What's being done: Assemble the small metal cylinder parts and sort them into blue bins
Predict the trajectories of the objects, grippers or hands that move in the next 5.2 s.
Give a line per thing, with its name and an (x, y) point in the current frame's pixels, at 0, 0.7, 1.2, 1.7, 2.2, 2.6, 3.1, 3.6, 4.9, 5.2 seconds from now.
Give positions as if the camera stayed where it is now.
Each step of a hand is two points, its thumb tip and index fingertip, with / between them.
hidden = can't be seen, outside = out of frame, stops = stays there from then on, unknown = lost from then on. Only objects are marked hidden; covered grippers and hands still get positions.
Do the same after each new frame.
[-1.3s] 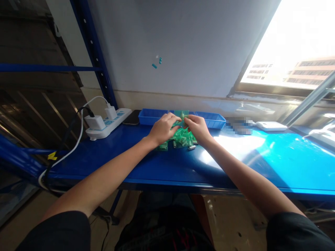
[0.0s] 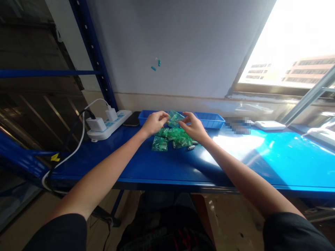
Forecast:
small green plastic bag of parts: (174, 119) (178, 123) (179, 126) (182, 122) (175, 117) (182, 118) (163, 111) hidden hidden hidden
left hand: (169, 118)/(169, 119) (174, 119)/(172, 123) (176, 123)/(178, 123) (176, 119)/(179, 119) (172, 116)/(171, 120) (180, 125)/(180, 125) (159, 110)/(159, 115) (172, 128)/(167, 130) (181, 128)/(178, 129) (176, 120)/(173, 123)
right hand: (179, 122)/(180, 115) (186, 122)/(183, 121) (182, 114)/(179, 121) (182, 119)/(182, 117) (180, 128)/(176, 125) (183, 117)/(182, 122) (181, 123)/(177, 118) (193, 122)/(184, 121) (187, 118)/(187, 117) (184, 122)/(183, 118)

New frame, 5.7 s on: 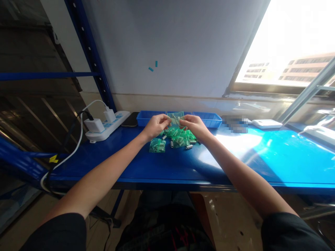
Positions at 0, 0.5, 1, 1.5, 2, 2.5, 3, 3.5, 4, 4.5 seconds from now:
small green plastic bag of parts: (175, 119) (173, 128) (173, 123) (175, 122) (174, 120) (172, 122) (175, 122) (177, 115) (168, 118) hidden
left hand: (174, 121)/(171, 123) (171, 117)/(172, 121) (171, 119)/(170, 116) (171, 118)/(171, 123) (171, 117)/(169, 122) (171, 118)/(170, 121) (172, 123)/(175, 121) (167, 112)/(173, 123) (163, 116)/(162, 112) (164, 122)/(163, 119)
right hand: (179, 121)/(180, 124) (181, 124)/(173, 124) (179, 122)/(178, 120) (182, 122)/(180, 120) (182, 123)/(180, 121) (179, 119)/(178, 120) (180, 114)/(182, 122) (182, 119)/(183, 113) (188, 122)/(180, 116) (195, 121)/(186, 110)

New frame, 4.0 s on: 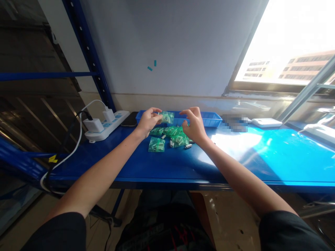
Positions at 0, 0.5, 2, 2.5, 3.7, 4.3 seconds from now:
small green plastic bag of parts: (178, 141) (178, 141) (171, 133) (173, 124) (178, 116) (172, 117)
left hand: (162, 116)/(160, 112) (163, 121)/(162, 119) (175, 131)/(176, 130) (168, 121)/(170, 120) (174, 124)/(178, 123) (169, 117)/(168, 117)
right hand: (187, 121)/(179, 115) (194, 120)/(184, 109) (191, 123)/(184, 116) (193, 121)/(185, 109) (180, 117)/(180, 121) (176, 123)/(173, 123)

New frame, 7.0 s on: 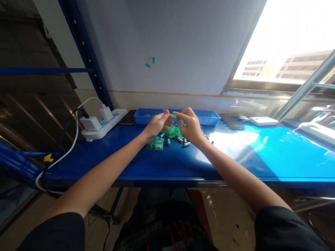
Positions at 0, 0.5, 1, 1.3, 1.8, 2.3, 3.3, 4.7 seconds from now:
small green plastic bag of parts: (172, 119) (156, 108) hidden hidden hidden hidden hidden hidden
small green plastic bag of parts: hidden hidden hidden hidden hidden hidden (175, 120) (165, 124)
left hand: (171, 113)/(174, 120) (154, 107)/(153, 110) (174, 133)/(173, 127) (173, 136)/(172, 132) (169, 128)/(168, 128) (178, 137)/(180, 133) (172, 121)/(172, 122) (163, 120)/(162, 115)
right hand: (178, 118)/(172, 115) (176, 121)/(172, 116) (193, 117)/(186, 111) (192, 120)/(184, 114) (193, 120)/(185, 114) (190, 125)/(189, 124) (177, 118)/(181, 124) (175, 127)/(170, 128)

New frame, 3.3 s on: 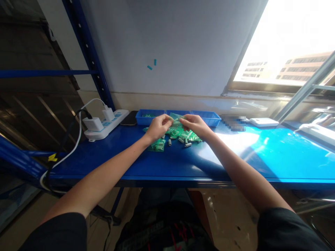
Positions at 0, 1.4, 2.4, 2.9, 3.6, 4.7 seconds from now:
small green plastic bag of parts: (176, 121) (166, 125) (172, 127) (174, 115) (175, 122) (170, 127)
left hand: (174, 122)/(173, 123) (164, 121)/(163, 116) (172, 120)/(171, 126) (170, 118)/(168, 117) (168, 117)/(169, 116) (171, 123)/(172, 123)
right hand: (179, 119)/(182, 125) (176, 127)/(171, 128) (178, 129)/(174, 125) (186, 125)/(182, 121) (180, 123)/(181, 121) (179, 131)/(174, 132)

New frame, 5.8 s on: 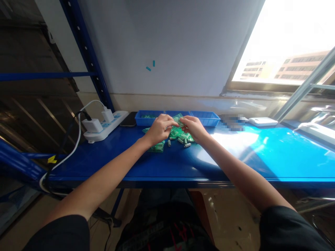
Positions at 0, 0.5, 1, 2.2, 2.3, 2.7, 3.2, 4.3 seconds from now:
small green plastic bag of parts: (177, 121) (169, 123) (177, 118) (170, 121) (164, 113) (151, 116) stops
small green plastic bag of parts: hidden hidden hidden hidden hidden hidden (201, 129) (174, 117)
left hand: (172, 127)/(178, 127) (167, 118)/(167, 123) (174, 130)/(177, 125) (164, 118)/(163, 121) (158, 113)/(158, 117) (173, 128)/(171, 128) (175, 134)/(173, 133) (171, 121)/(169, 119)
right hand: (179, 118)/(180, 123) (174, 128)/(170, 124) (178, 120)/(177, 122) (178, 125)/(171, 120) (183, 122)/(176, 119) (195, 117)/(190, 120) (200, 129)/(196, 124) (180, 118)/(176, 124)

